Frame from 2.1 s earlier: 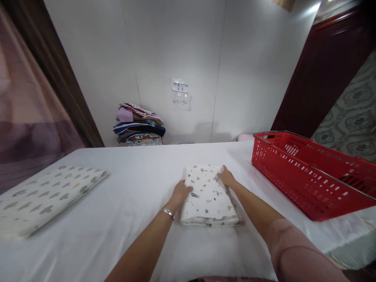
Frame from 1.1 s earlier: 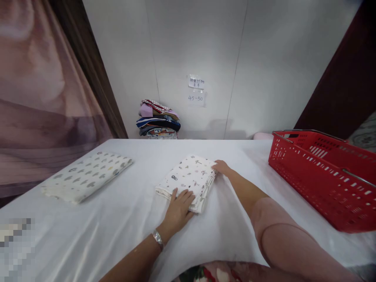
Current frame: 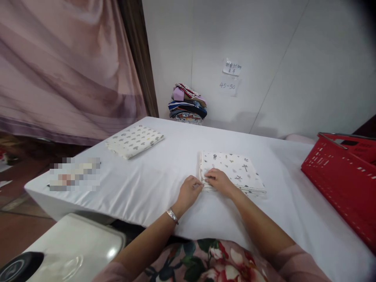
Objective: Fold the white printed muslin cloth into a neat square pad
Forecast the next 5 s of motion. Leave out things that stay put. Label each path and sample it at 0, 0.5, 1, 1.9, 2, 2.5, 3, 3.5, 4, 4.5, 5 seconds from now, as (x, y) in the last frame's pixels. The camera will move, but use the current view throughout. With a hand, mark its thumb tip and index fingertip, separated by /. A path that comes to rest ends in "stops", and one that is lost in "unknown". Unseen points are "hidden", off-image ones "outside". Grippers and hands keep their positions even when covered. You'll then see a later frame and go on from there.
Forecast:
left hand: (202, 185)/(202, 187) (204, 181)/(202, 182) (203, 179)/(202, 182) (205, 175)/(203, 180) (203, 174)/(202, 180) (202, 182)/(200, 185) (202, 179)/(202, 183) (206, 186)/(200, 190) (206, 185)/(200, 187) (204, 176)/(201, 185) (204, 179)/(201, 184)
right hand: (206, 179)/(203, 179) (207, 176)/(205, 179) (208, 180)/(204, 178) (208, 180)/(206, 177) (210, 178)/(207, 177) (210, 179)/(207, 178) (211, 178)/(208, 177) (212, 178)/(209, 176) (210, 180)/(207, 180) (207, 184)/(204, 185) (242, 191)/(237, 184)

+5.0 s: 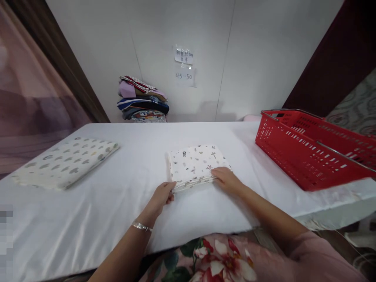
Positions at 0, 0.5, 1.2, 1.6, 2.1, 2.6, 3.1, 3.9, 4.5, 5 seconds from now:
folded white printed muslin cloth: (197, 166) (197, 164) (198, 167) (205, 169) (207, 168) (207, 169) (206, 169) (206, 169) (205, 170) (203, 172)
left hand: (176, 181)/(174, 187) (177, 181)/(174, 187) (176, 182)/(172, 185) (183, 190)/(178, 185) (190, 193)/(184, 190) (173, 166)/(171, 158) (172, 162)/(177, 158) (170, 156)/(174, 151) (191, 165)/(189, 156) (192, 165)/(189, 156)
right hand: (215, 179)/(210, 174) (234, 164)/(233, 169) (226, 169)/(230, 173) (231, 167)/(233, 168) (196, 181)/(192, 168) (191, 199)/(185, 181) (193, 204)/(185, 187) (192, 204)/(184, 189) (192, 175)/(188, 164) (203, 155)/(207, 147)

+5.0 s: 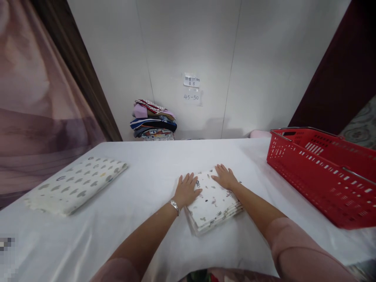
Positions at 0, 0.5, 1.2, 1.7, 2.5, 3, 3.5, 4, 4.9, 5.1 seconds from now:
folded white printed muslin cloth: (213, 197) (211, 199) (215, 197) (215, 195) (199, 184) stops
left hand: (200, 189)/(197, 178) (211, 203)/(204, 187) (204, 209)/(204, 201) (192, 200)/(184, 190) (175, 182)/(168, 173) (224, 205)/(226, 196) (224, 204)/(227, 199) (225, 203)/(226, 199) (206, 198)/(207, 200) (206, 197)/(206, 201)
right hand: (212, 177)/(215, 167) (207, 176)/(208, 166) (230, 182)/(231, 172) (237, 187)/(241, 181) (226, 190)/(232, 182) (233, 205)/(233, 188) (233, 205)/(232, 193) (232, 204)/(231, 205) (226, 201)/(223, 203) (226, 201)/(223, 203)

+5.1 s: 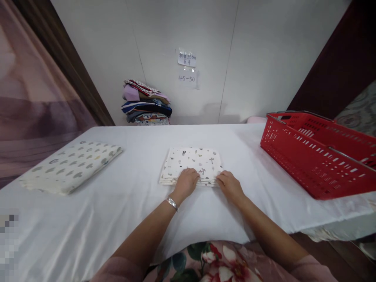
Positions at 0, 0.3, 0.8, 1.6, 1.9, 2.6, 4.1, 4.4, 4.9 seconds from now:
left hand: (200, 176)/(200, 180) (198, 179)/(199, 182) (199, 182)/(198, 184) (163, 183)/(164, 183) (164, 184)/(164, 180) (163, 184)/(164, 184) (162, 184)/(164, 183) (162, 184)/(164, 182) (162, 184)/(167, 177)
right hand: (218, 180)/(216, 182) (220, 181)/(215, 182) (214, 183)/(211, 180) (171, 181)/(168, 182) (169, 180)/(166, 181) (170, 181)/(168, 183) (168, 180)/(168, 183) (166, 184)/(167, 183) (170, 185)/(165, 183)

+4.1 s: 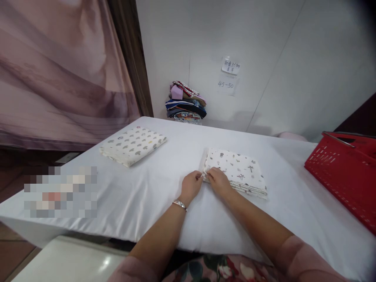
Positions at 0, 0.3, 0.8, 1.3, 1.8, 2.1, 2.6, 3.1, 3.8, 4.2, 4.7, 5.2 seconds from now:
left hand: (202, 177)/(203, 176) (202, 177)/(203, 176) (203, 177)/(207, 171) (203, 176)/(206, 173) (208, 173)/(208, 170) (222, 176)/(225, 174) (222, 178)/(223, 178) (222, 178)/(224, 179) (222, 177)/(222, 178) (221, 179)/(224, 177) (223, 178)/(224, 178) (223, 177)/(223, 175)
right hand: (207, 175)/(207, 177) (205, 178)/(206, 177) (209, 179)/(204, 176) (256, 195)/(249, 186) (267, 185)/(262, 182) (261, 186)/(256, 186) (260, 189)/(256, 189) (261, 191)/(257, 189) (264, 192)/(258, 189) (258, 190)/(253, 185) (253, 188)/(246, 186) (253, 185)/(248, 184)

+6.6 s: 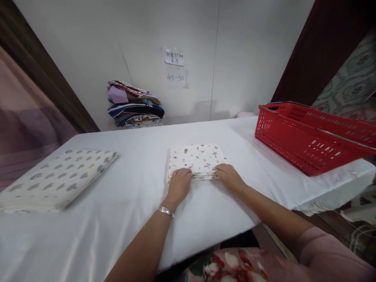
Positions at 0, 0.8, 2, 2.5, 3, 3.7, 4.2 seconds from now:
left hand: (190, 177)/(193, 178) (190, 178)/(194, 173) (193, 176)/(195, 177) (193, 175)/(195, 177) (192, 177)/(193, 177) (176, 172)/(173, 180) (192, 186)/(193, 176)
right hand: (218, 174)/(216, 177) (216, 175)/(212, 175) (209, 170)/(210, 176) (209, 172)/(210, 176) (209, 175)/(207, 178) (210, 177)/(207, 178) (211, 178)/(206, 178)

